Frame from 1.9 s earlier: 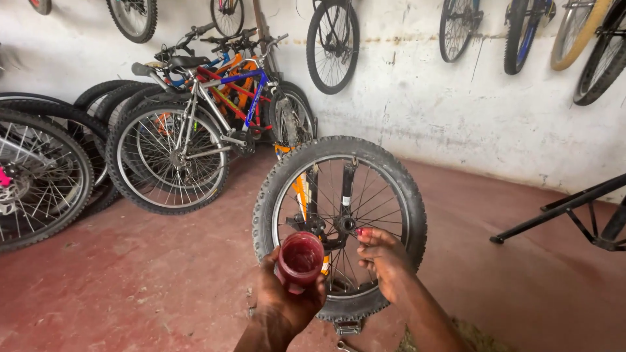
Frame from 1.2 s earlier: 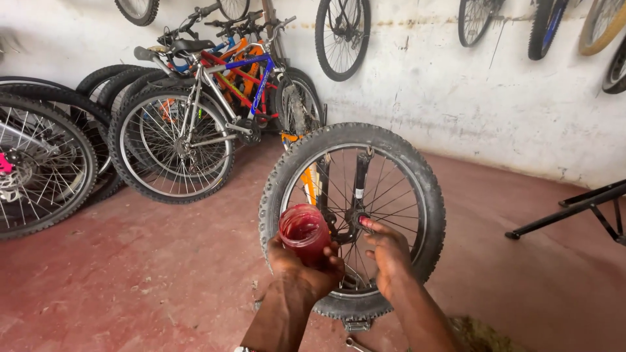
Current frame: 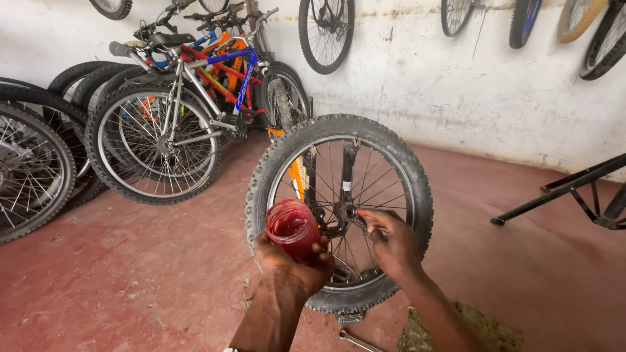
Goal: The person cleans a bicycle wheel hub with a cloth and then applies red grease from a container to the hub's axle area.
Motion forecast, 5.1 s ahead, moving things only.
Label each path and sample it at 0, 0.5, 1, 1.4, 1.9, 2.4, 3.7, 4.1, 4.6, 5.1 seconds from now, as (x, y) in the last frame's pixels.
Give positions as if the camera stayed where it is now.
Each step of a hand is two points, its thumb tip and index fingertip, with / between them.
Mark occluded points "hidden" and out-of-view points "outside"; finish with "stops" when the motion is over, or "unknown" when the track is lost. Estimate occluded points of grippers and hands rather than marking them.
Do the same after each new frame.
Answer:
jar of red grease: (292, 230) (294, 230) (293, 228) (292, 228) (293, 229) (294, 232) (293, 229) (314, 237) (314, 241) (319, 248)
left hand: (266, 232)/(309, 224) (267, 234)/(309, 226) (268, 232)/(307, 225) (266, 233)/(307, 224) (268, 234)/(308, 226) (267, 238)/(308, 229) (264, 234)/(306, 224) (284, 226)/(307, 221) (306, 226)/(276, 230) (311, 231)/(287, 237)
right hand: (373, 232)/(362, 212) (376, 233)/(358, 210) (381, 234)/(357, 208) (378, 234)/(359, 220) (375, 235)/(353, 214) (370, 242)/(352, 218) (378, 196)/(389, 187) (402, 202)/(387, 194) (368, 277)/(342, 244) (349, 296)/(333, 266)

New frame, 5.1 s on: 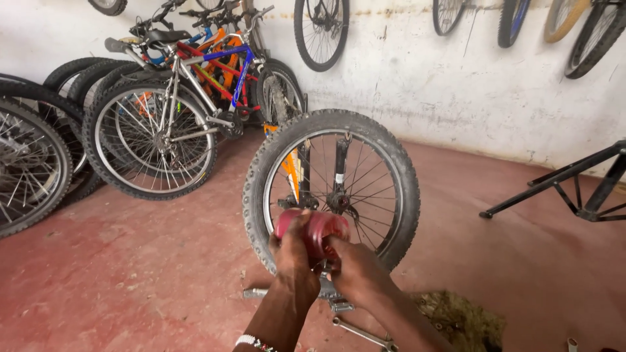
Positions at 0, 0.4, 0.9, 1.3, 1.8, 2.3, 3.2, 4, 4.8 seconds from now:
jar of red grease: (313, 232) (301, 222) (293, 230) (293, 228) (296, 231) (298, 247) (334, 264) (302, 262) (322, 254)
left hand: (306, 215)/(284, 223) (270, 212)/(298, 213) (271, 218)/(302, 216) (270, 219)/(299, 217) (274, 221)/(302, 216) (276, 240)/(309, 234) (310, 251)/(325, 246) (289, 244)/(270, 258) (300, 238)/(301, 233)
right hand: (340, 274)/(326, 249) (358, 233)/(357, 209) (362, 222)/(345, 201) (363, 226)/(346, 202) (356, 227)/(345, 204) (333, 230)/(340, 205) (375, 311)/(344, 274) (361, 348)/(329, 306) (357, 307)/(351, 283)

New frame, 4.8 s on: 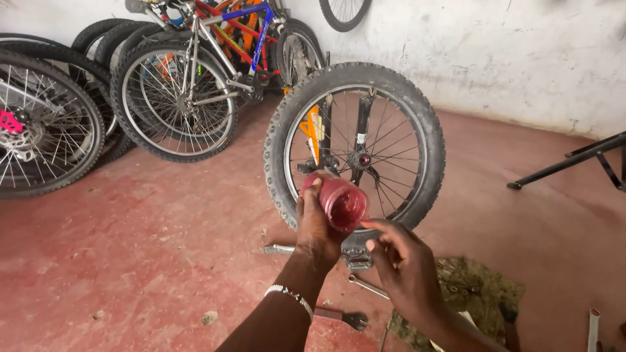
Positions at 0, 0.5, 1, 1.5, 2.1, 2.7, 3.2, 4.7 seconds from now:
jar of red grease: (335, 201) (343, 211) (357, 239) (396, 276) (406, 282) (414, 274) (402, 275) (316, 176)
small metal ball bearing: hidden hidden hidden (423, 297) (423, 297) (427, 292) (432, 286) (368, 179)
left hand: (314, 184)/(315, 182) (324, 196)/(323, 191) (343, 212)/(329, 232) (380, 249)/(393, 255) (393, 266)/(405, 272) (396, 259)/(414, 270) (389, 261)/(404, 273) (296, 180)/(310, 172)
right hand: (369, 249)/(364, 228) (369, 261)/(353, 241) (401, 272)/(387, 256) (445, 300)/(441, 293) (452, 299)/(431, 282) (432, 293)/(428, 283) (438, 271)/(434, 274) (373, 183)/(370, 174)

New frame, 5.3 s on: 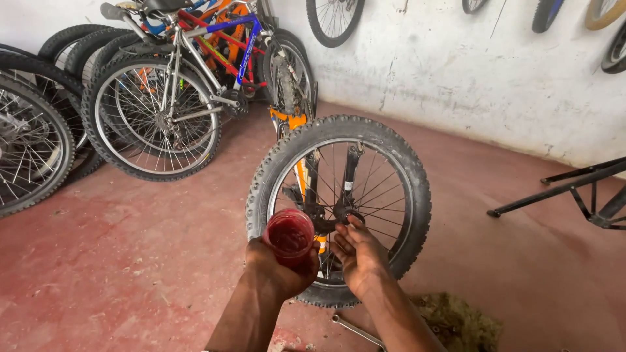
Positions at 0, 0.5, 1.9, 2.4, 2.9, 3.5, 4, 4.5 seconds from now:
right hand: (352, 230)/(350, 219) (348, 232)/(348, 217) (351, 231)/(353, 224) (347, 228)/(346, 227) (345, 228)/(348, 225) (364, 226)/(359, 220) (374, 207)/(366, 194) (381, 211)/(368, 208)

